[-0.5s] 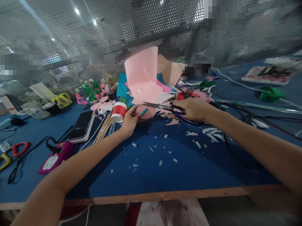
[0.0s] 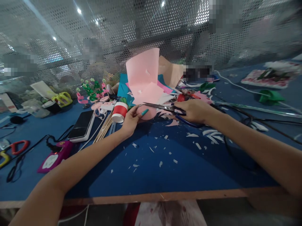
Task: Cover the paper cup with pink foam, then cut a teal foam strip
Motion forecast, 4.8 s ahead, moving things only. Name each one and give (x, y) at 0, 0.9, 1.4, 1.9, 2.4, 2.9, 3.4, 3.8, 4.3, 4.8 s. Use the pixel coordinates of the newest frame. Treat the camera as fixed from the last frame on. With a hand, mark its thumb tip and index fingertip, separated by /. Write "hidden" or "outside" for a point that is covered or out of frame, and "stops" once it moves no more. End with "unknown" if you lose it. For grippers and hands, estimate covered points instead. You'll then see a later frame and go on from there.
large blue-handled scissors: (170, 109) (171, 108) (171, 109) (171, 109) (172, 110) (172, 108) (172, 107) (172, 103) stops
pink and white round disc: (147, 113) (147, 113) (147, 113) (147, 115) (149, 117) (148, 115) (146, 113) (141, 110) stops
right hand: (170, 115)/(175, 112) (171, 115)/(175, 111) (173, 114)/(175, 110) (172, 115)/(174, 110) (174, 115)/(176, 109) (176, 113)/(179, 108) (174, 114)/(177, 107) (175, 110)/(181, 105) (172, 106)/(180, 104) (172, 107)/(179, 103)

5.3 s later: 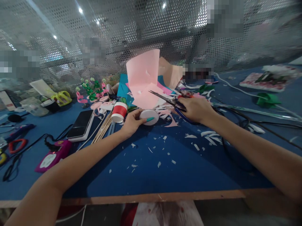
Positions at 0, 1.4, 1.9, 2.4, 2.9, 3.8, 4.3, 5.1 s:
large blue-handled scissors: (172, 102) (171, 104) (170, 105) (171, 105) (170, 104) (171, 105) (170, 107) (166, 113)
pink and white round disc: (149, 117) (142, 112) (149, 121) (147, 117) (147, 117) (142, 112) stops
left hand: (151, 120)/(148, 113) (143, 111)/(138, 105) (149, 118)/(149, 111) (146, 113)/(141, 105) (148, 118)/(143, 111) (144, 113)/(141, 109) stops
right hand: (171, 108)/(179, 105) (171, 110)/(178, 107) (170, 110)/(177, 107) (168, 110)/(177, 107) (168, 110)/(177, 106) (170, 110)/(175, 109) (172, 113)/(176, 110) (165, 119)/(170, 115)

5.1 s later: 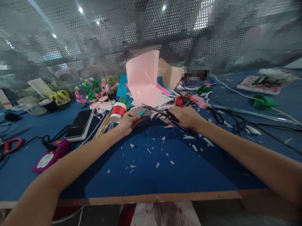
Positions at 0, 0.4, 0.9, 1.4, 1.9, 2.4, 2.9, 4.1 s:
large blue-handled scissors: (165, 114) (165, 114) (165, 113) (166, 112) (166, 113) (166, 113) (165, 113) (170, 108)
right hand: (164, 120)/(169, 116) (165, 120)/(170, 115) (164, 120)/(170, 116) (165, 118)/(170, 112) (164, 119)/(169, 112) (164, 120)/(170, 114) (165, 119)/(170, 115) (169, 115)/(174, 109)

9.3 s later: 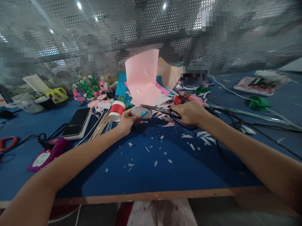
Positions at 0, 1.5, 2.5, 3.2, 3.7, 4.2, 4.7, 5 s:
right hand: (165, 117)/(171, 111) (170, 116)/(173, 111) (173, 116)/(175, 112) (170, 117)/(174, 111) stops

